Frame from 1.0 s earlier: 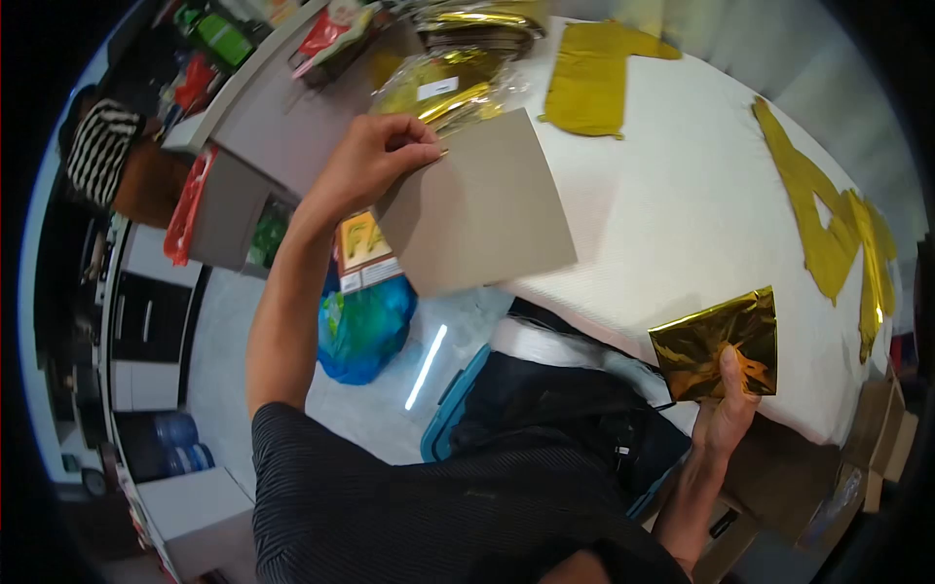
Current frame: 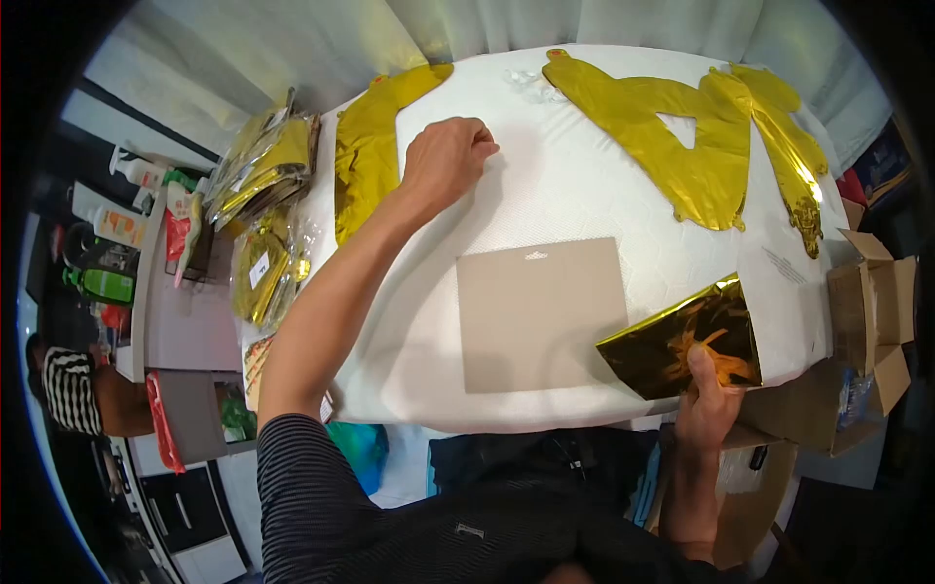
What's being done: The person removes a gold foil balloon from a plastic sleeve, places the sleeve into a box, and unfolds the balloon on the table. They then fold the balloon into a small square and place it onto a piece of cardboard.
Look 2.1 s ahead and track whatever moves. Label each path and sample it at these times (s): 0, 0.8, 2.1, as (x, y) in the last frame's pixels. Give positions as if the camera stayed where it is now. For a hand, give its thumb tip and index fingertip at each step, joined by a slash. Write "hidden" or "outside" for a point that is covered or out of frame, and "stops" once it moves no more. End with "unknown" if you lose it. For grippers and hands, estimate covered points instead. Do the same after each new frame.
folded gold foil balloon: (687, 340) (686, 337) (686, 385)
left hand: (490, 147)/(481, 145) (498, 75)/(495, 74) (524, 270)/(510, 234)
right hand: (691, 354)/(711, 323) (688, 348)/(699, 326) (696, 399)/(710, 372)

